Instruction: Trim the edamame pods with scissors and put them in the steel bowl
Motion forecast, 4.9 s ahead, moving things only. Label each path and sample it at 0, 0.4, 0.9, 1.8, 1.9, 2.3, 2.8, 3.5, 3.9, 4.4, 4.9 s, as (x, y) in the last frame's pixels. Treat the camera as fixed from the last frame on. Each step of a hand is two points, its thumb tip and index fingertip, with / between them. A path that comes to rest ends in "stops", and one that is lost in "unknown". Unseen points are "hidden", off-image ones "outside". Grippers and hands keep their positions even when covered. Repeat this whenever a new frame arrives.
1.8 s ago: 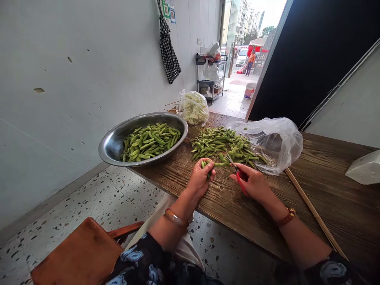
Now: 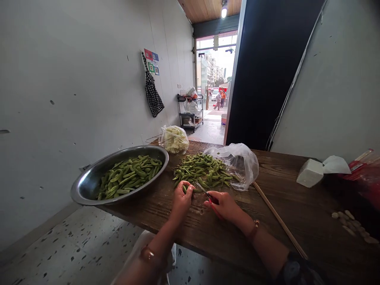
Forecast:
red-handled scissors: (210, 198) (214, 199) (228, 181) (235, 178) (235, 177) (235, 177) (234, 177) (233, 179) (232, 176) stops
handful of edamame pods: (186, 188) (151, 156) hidden hidden hidden hidden hidden hidden hidden hidden hidden
left hand: (193, 185)/(191, 188) (155, 156)/(155, 155) (183, 169)/(185, 159) (222, 175)/(221, 170) (220, 166)/(218, 165) (208, 158)/(204, 152) (207, 166)/(208, 161) (189, 161)/(190, 157) (191, 159)/(191, 158) (201, 163)/(200, 165) (203, 158)/(208, 155)
right hand: (204, 203)/(206, 202) (209, 199)/(210, 193) (223, 180)/(219, 178) (232, 173)/(228, 173) (232, 172)/(227, 173) (232, 172)/(228, 173) (230, 173)/(226, 174) (229, 175)/(225, 176) (228, 172)/(225, 174) stops

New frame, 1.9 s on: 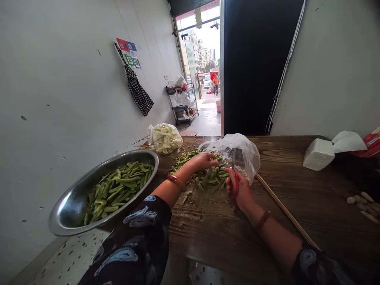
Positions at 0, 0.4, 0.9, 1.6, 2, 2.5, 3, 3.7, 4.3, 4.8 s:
red-handled scissors: (235, 174) (234, 174) (233, 174) (233, 176) (231, 173) (231, 176) (231, 172) (231, 174) (229, 181) (227, 182)
left hand: (217, 163)/(216, 161) (204, 155)/(200, 148) (203, 164)/(205, 157) (183, 161)/(184, 156) (187, 157)/(187, 156) (196, 162)/(196, 164) (200, 154)/(205, 150) (187, 156)/(188, 154) (198, 189)/(202, 188) (202, 186)/(204, 188)
right hand: (230, 170)/(226, 170) (230, 169)/(226, 170) (228, 171)/(224, 171) (227, 173)/(224, 173) (226, 170)/(223, 170) (226, 172)/(223, 172) (226, 169)/(223, 170) (225, 172)/(222, 172) (222, 179)/(220, 178) (219, 182)/(218, 178)

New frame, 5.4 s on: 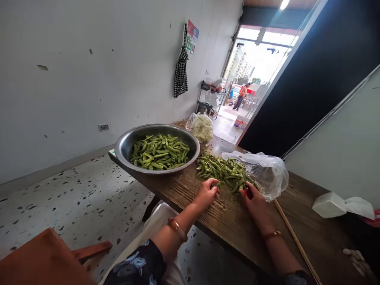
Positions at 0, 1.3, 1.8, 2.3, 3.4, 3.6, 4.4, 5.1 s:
red-handled scissors: (246, 190) (237, 197) (231, 208) (228, 208) (228, 205) (229, 205) (233, 205) (232, 207)
handful of edamame pods: (216, 185) (226, 199) (221, 193) (222, 196) (221, 196) (221, 196) (219, 193) (219, 192)
left hand: (218, 188)/(221, 183) (226, 202)/(232, 198) (226, 194)/(227, 197) (224, 197)/(228, 200) (225, 199)/(227, 205) (225, 199)/(227, 204) (225, 195)/(226, 198) (224, 195)/(223, 190)
right hand: (240, 191)/(245, 183) (227, 197)/(234, 188) (225, 210)/(230, 200) (223, 210)/(228, 196) (225, 210)/(228, 197) (226, 210)/(229, 198) (228, 209)/(232, 198) (225, 210)/(231, 199)

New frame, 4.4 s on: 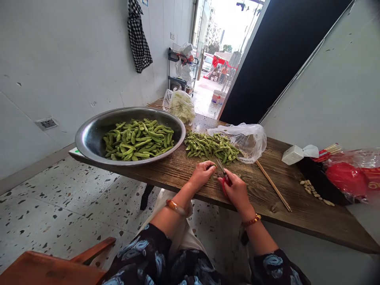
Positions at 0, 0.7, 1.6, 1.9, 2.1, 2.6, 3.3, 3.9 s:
left hand: (217, 168)/(218, 170) (216, 168)/(214, 165) (219, 172)/(219, 170) (220, 173)/(220, 171) (220, 172)/(220, 170) (220, 172)/(218, 170) (218, 167)/(215, 167) (211, 162)/(210, 165)

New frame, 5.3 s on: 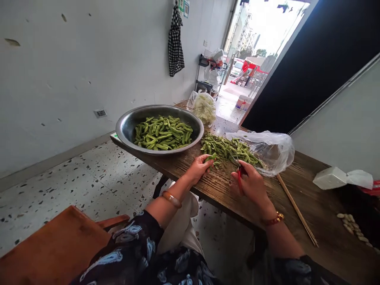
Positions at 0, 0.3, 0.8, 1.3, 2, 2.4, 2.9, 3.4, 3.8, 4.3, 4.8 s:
red-handled scissors: (240, 172) (235, 162) (255, 154) (245, 158) (246, 158) (244, 160) stops
handful of edamame pods: (210, 158) (210, 161) (242, 142) (240, 146) (240, 146) (240, 149) (237, 149) (236, 149) (238, 149) (237, 150) (231, 147)
left hand: (217, 161)/(215, 162) (218, 160)/(215, 163) (250, 141)/(247, 146) (246, 148)/(245, 150) (246, 147)/(243, 150) (244, 151)/(245, 152) (243, 151)/(242, 154) (243, 151)/(239, 155) (246, 152)/(242, 155) (244, 152)/(239, 156) (240, 141)/(233, 143)
right hand: (231, 174)/(235, 162) (230, 164)/(232, 155) (249, 154)/(252, 146) (239, 159)/(242, 150) (240, 158)/(243, 151) (237, 161)/(242, 150) (238, 160)/(240, 152) (236, 161)/(237, 154) (236, 161)/(238, 154) (237, 160)/(237, 155) (237, 158)/(241, 152)

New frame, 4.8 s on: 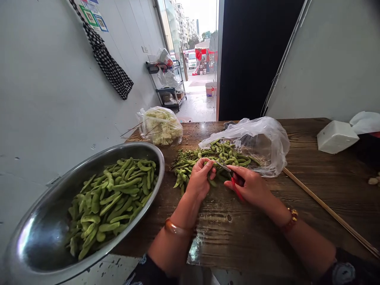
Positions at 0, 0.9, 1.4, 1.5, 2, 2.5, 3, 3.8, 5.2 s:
red-handled scissors: (232, 177) (232, 176) (249, 166) (250, 164) (245, 169) (243, 169) (234, 176) (234, 177) (237, 174)
handful of edamame pods: (210, 173) (213, 170) (209, 176) (211, 178) (229, 178) (218, 169) (219, 170) (221, 172) (217, 168)
left hand: (216, 161)/(212, 164) (222, 165)/(216, 166) (207, 154)/(206, 167) (212, 156)/(211, 168) (234, 185)/(229, 181) (227, 169)/(226, 169) (227, 167)/(227, 172) (232, 172)/(232, 174) (223, 165)/(220, 166)
right hand: (226, 182)/(226, 168) (227, 181)/(227, 169) (239, 165)/(238, 157) (241, 164)/(240, 156) (236, 168)/(235, 159) (234, 170)/(234, 160) (228, 181)/(228, 166) (228, 184)/(227, 167) (229, 178)/(230, 166)

